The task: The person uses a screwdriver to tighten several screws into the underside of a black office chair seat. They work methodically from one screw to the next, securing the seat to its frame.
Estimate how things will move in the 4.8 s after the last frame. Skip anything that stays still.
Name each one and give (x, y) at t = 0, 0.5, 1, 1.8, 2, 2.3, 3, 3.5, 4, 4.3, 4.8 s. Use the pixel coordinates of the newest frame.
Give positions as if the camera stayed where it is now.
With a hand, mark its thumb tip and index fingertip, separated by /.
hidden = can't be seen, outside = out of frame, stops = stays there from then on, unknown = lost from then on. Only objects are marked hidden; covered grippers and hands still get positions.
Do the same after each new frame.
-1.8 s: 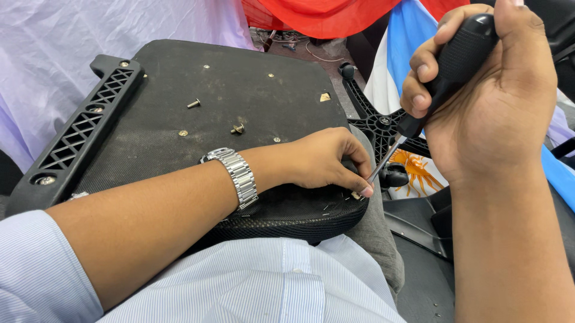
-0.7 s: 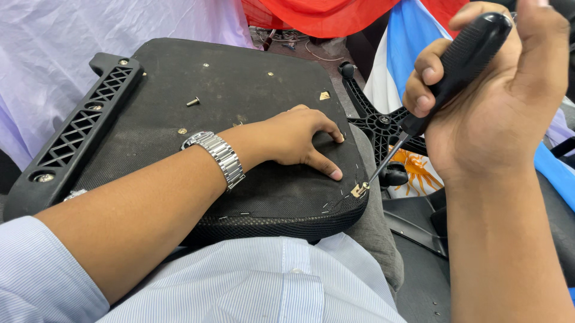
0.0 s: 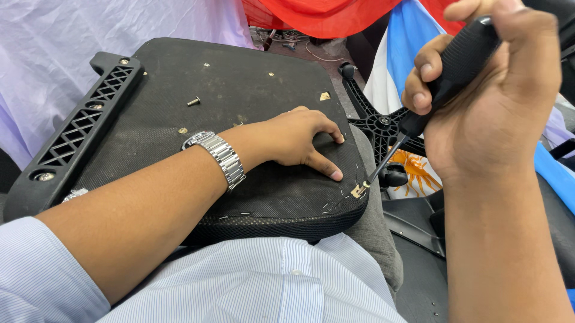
right hand: (513, 30)/(463, 55) (494, 37)/(475, 56) (506, 38)/(460, 55) (499, 44)/(457, 60) (498, 36)/(470, 65) (504, 41)/(446, 57) (514, 40)/(454, 57) (507, 28)/(464, 33) (485, 37)/(476, 44) (519, 39)/(449, 48) (508, 47)/(470, 54)

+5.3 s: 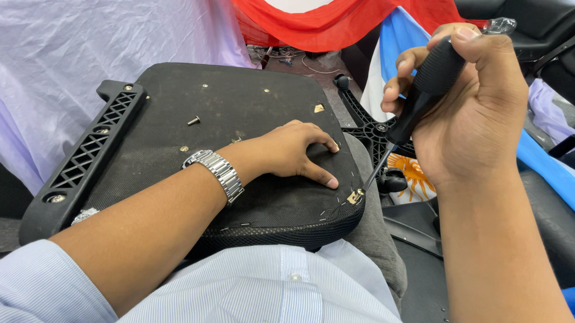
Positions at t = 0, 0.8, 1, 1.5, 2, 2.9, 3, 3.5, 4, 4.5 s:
left hand: (332, 191)/(333, 154) (332, 191)/(333, 153) (333, 191)/(334, 153) (359, 199)/(369, 193) (356, 193)/(369, 195) (332, 166)/(331, 145) (331, 166)/(331, 145) (343, 188)/(348, 167) (359, 203)/(360, 192) (361, 203)/(360, 194)
right hand: (469, 49)/(433, 63) (466, 48)/(452, 70) (458, 46)/(441, 60) (460, 46)/(444, 68) (460, 43)/(440, 64) (457, 38)/(442, 54) (459, 38)/(439, 57) (469, 39)/(444, 72) stops

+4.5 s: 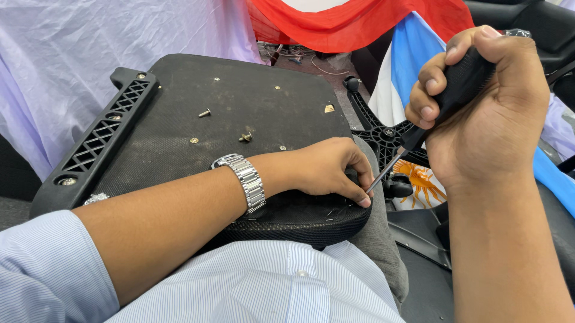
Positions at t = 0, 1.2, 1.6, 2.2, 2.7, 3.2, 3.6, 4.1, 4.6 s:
left hand: (367, 206)/(366, 197) (343, 187)/(349, 162) (361, 198)/(369, 185) (364, 199)/(365, 188) (364, 199)/(365, 188) (363, 198)/(360, 191) (364, 197)/(361, 192) (361, 196)/(360, 191) (340, 169)/(335, 140)
right hand: (490, 48)/(462, 79) (482, 49)/(467, 66) (514, 47)/(452, 86) (512, 52)/(456, 89) (508, 52)/(455, 91) (508, 50)/(456, 90) (505, 51)/(456, 89) (496, 50)/(445, 85) (496, 46)/(471, 77)

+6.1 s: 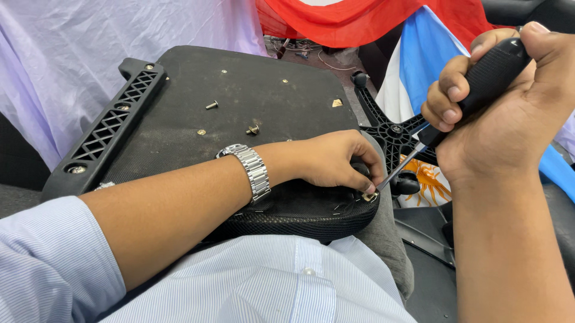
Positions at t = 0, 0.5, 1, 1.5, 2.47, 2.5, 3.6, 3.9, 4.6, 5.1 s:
black-handled screwdriver: (453, 111) (450, 108) (450, 108) (448, 108) (440, 112) (440, 111) (449, 110) stops
left hand: (367, 192)/(374, 187) (366, 190)/(374, 185) (358, 177)/(361, 161) (359, 178)/(361, 162) (359, 187)/(367, 177) (360, 189)/(369, 180) (364, 200)/(363, 160) stops
right hand: (539, 46)/(482, 81) (533, 44)/(468, 78) (516, 37)/(480, 55) (502, 41)/(487, 47) (488, 36)/(473, 57) (489, 35)/(472, 59) (503, 31)/(480, 57) (525, 41)/(464, 72) (522, 40)/(456, 56) (513, 42)/(480, 57)

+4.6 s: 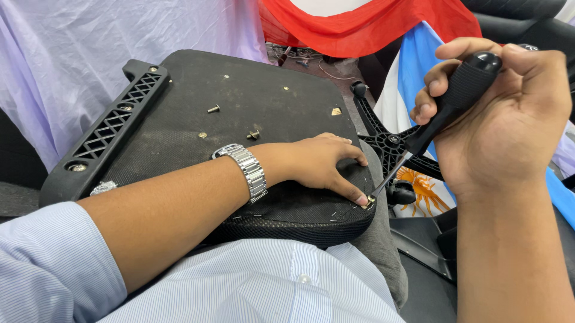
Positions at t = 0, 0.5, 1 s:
right hand: (514, 59)/(452, 72) (506, 62)/(475, 74) (509, 68)/(475, 86)

